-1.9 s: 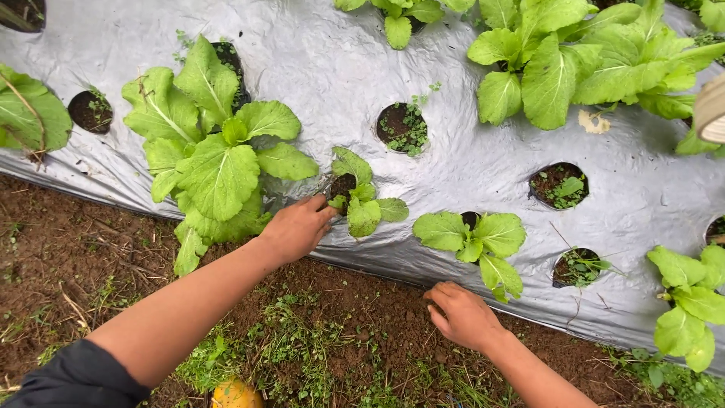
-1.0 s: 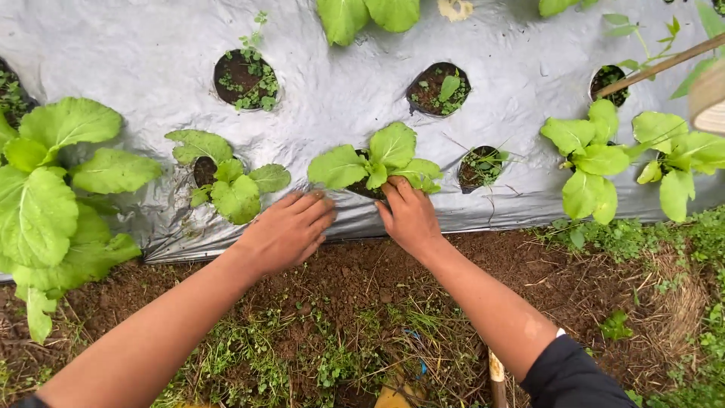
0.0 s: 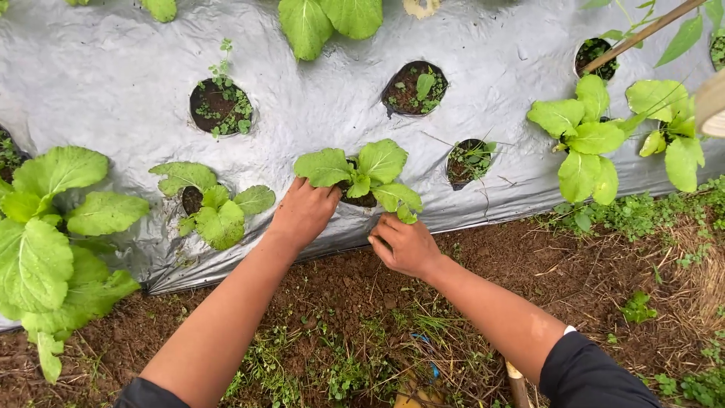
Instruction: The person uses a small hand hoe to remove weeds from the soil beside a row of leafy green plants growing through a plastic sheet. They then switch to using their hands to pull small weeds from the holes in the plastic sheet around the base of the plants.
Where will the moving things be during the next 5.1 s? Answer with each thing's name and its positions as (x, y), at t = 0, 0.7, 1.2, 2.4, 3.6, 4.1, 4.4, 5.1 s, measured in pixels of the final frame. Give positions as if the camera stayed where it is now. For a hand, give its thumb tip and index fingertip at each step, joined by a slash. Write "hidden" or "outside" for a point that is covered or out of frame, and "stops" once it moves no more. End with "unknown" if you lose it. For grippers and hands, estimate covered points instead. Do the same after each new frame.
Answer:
young leafy green plant: (360, 179) (356, 179) (359, 180) (373, 195) (373, 206) (371, 203) (373, 201) (362, 197)
left hand: (328, 196)/(333, 192) (315, 196)/(320, 189) (342, 185)/(344, 177) (364, 201)/(363, 214) (361, 219)/(361, 217) (358, 227)/(357, 223) (361, 228)/(359, 225) (296, 183)/(304, 164)
right hand: (371, 240)/(375, 240) (372, 242)/(374, 236) (381, 214)/(388, 207) (368, 152)/(353, 164) (352, 145)/(352, 152) (360, 169)/(369, 170) (404, 187)/(406, 188) (396, 176)/(396, 177)

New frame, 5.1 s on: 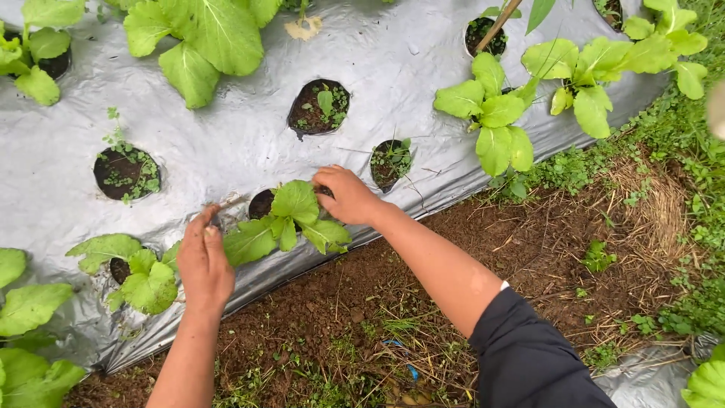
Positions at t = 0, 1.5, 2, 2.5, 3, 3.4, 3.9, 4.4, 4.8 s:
left hand: (207, 230)/(214, 208) (245, 270)/(230, 215) (245, 269)/(230, 213) (241, 270)/(232, 211) (244, 268)/(233, 209) (240, 269)/(232, 208) (239, 271)/(234, 208) stops
right hand: (317, 195)/(318, 196) (428, 146)/(434, 146) (402, 161)/(400, 155) (428, 149)/(421, 144) (415, 167)/(413, 163) (398, 171)/(398, 158) (408, 160)/(409, 164) (400, 166)/(407, 163) (409, 162)/(410, 163)

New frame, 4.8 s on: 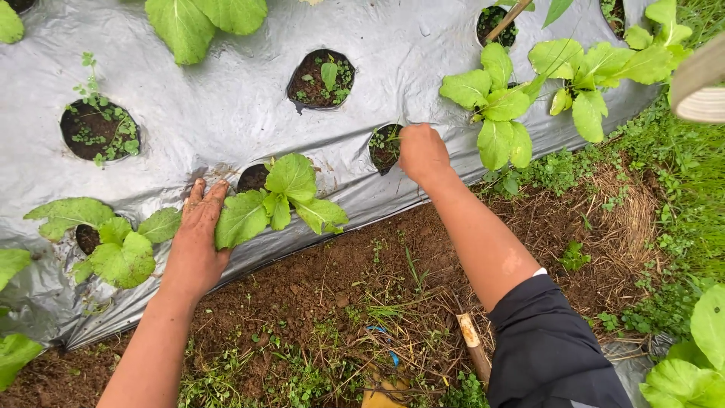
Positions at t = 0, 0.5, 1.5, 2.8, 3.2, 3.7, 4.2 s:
tuft of grassy weeds: (387, 142) (393, 141) (386, 143) (388, 246) stops
right hand: (410, 148)/(411, 149) (399, 151)/(404, 133) (394, 155)/(394, 149) (399, 178)/(398, 172) (401, 157)/(401, 154) (409, 158)/(408, 153) (395, 138)/(392, 134)

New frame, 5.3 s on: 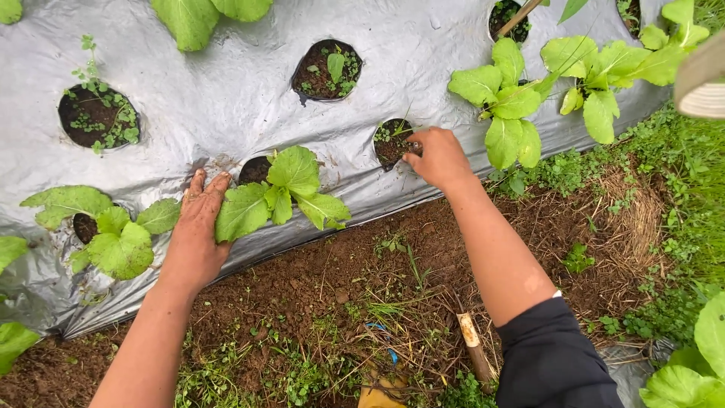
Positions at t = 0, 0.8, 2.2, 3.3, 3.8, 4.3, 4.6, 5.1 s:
bunch of small round-leaved weeds: (116, 125) (116, 125) (101, 110) (48, 75) (37, 71) (44, 101) (66, 117) (74, 105)
left hand: (225, 245)/(225, 175) (173, 299)/(182, 234) outside (9, 98)/outside (12, 103)/outside (10, 102)/outside (12, 104)/outside (8, 103)/outside
right hand: (409, 154)/(408, 140) (461, 321)/(477, 300) (125, 115)/(129, 116) (68, 72)/(67, 77) (55, 74)/(46, 73) (60, 90)/(60, 95) (91, 136)/(60, 102) (82, 103)/(86, 109)

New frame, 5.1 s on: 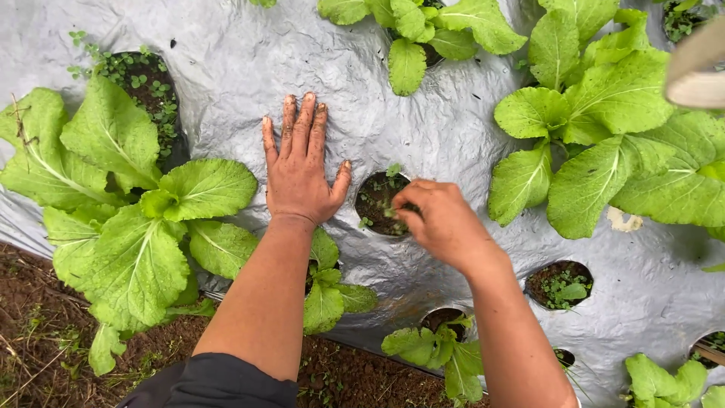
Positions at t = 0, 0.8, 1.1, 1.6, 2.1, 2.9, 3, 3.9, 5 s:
bunch of small round-leaved weeds: (394, 213) (393, 207) (381, 212) (367, 203) (330, 366) stops
tall thin weed sprig: (393, 173) (393, 173) (393, 173) (393, 173) (393, 173) (393, 173) (393, 173) (392, 195) (398, 228)
right hand: (399, 215)/(394, 214) (398, 217)/(395, 196) (386, 216)/(382, 214) (367, 196)/(363, 196) (356, 347)/(333, 338) (404, 185)/(405, 188) (406, 189)/(406, 189) (407, 192)/(407, 180) (411, 200)/(404, 204)

